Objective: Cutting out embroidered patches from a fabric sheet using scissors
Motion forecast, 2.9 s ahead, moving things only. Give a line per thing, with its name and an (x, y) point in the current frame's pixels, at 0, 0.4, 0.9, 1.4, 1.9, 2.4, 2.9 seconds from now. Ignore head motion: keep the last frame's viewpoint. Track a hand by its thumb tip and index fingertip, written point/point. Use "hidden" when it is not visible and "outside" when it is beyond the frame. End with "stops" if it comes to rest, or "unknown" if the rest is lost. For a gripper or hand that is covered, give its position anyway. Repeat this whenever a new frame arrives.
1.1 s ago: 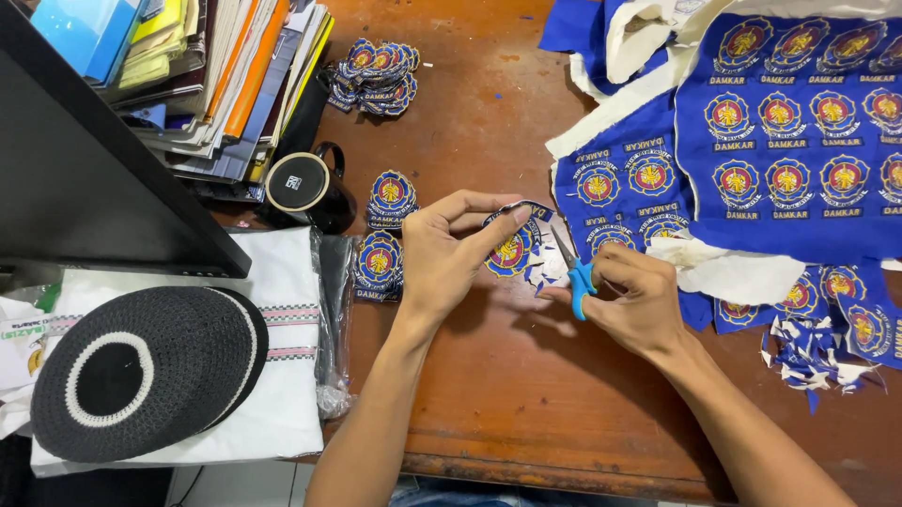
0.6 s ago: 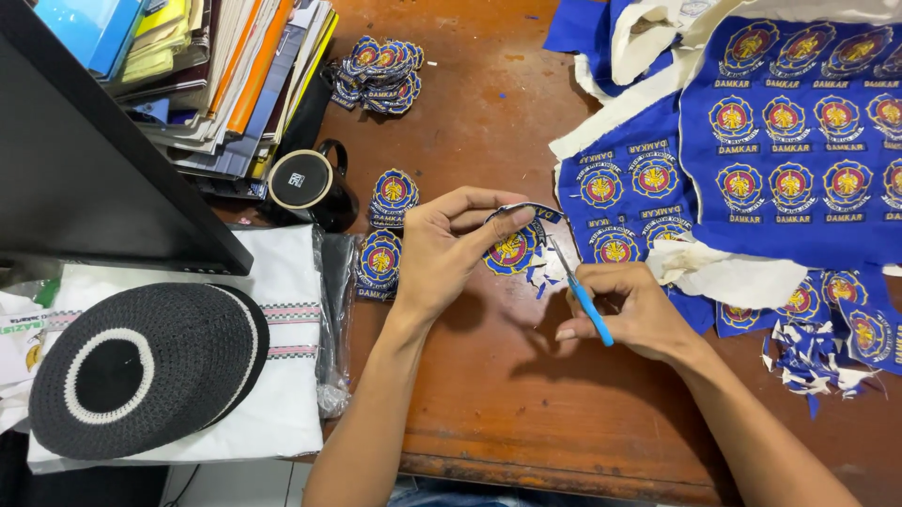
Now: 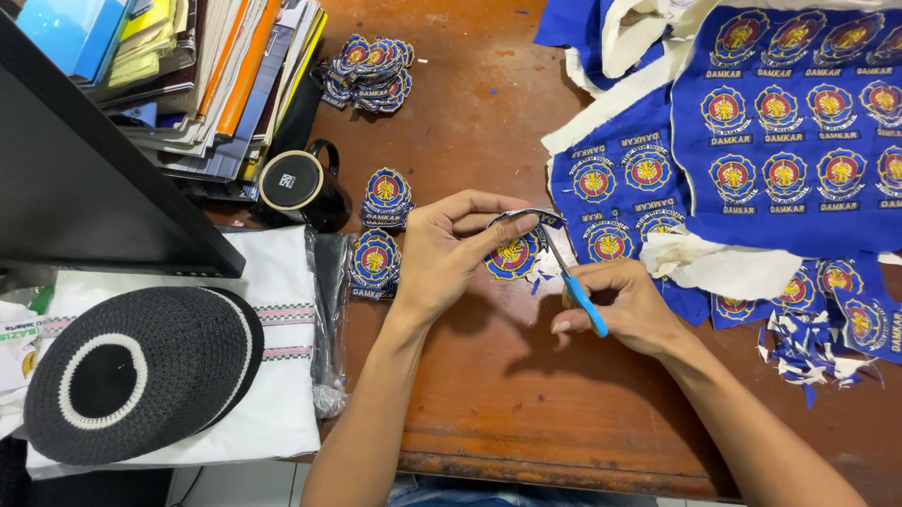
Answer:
blue-handled scissors: (572, 283) (571, 284) (573, 284) (573, 285) (569, 287) (643, 224) (634, 203)
embroidered DAMKAR patch: (521, 220) (521, 220) (521, 218) (519, 219) (518, 216) (533, 223) (548, 225)
left hand: (535, 223)/(525, 204) (539, 223)/(529, 203) (538, 224)/(530, 204) (538, 221)/(528, 205) (530, 216)/(520, 200) (541, 227)/(531, 215) (504, 308)/(464, 164)
right hand: (548, 324)/(581, 330) (547, 322)/(583, 328) (548, 327)/(580, 333) (547, 328)/(581, 334) (543, 329)/(581, 332) (586, 248)/(593, 268) (582, 232)/(593, 224)

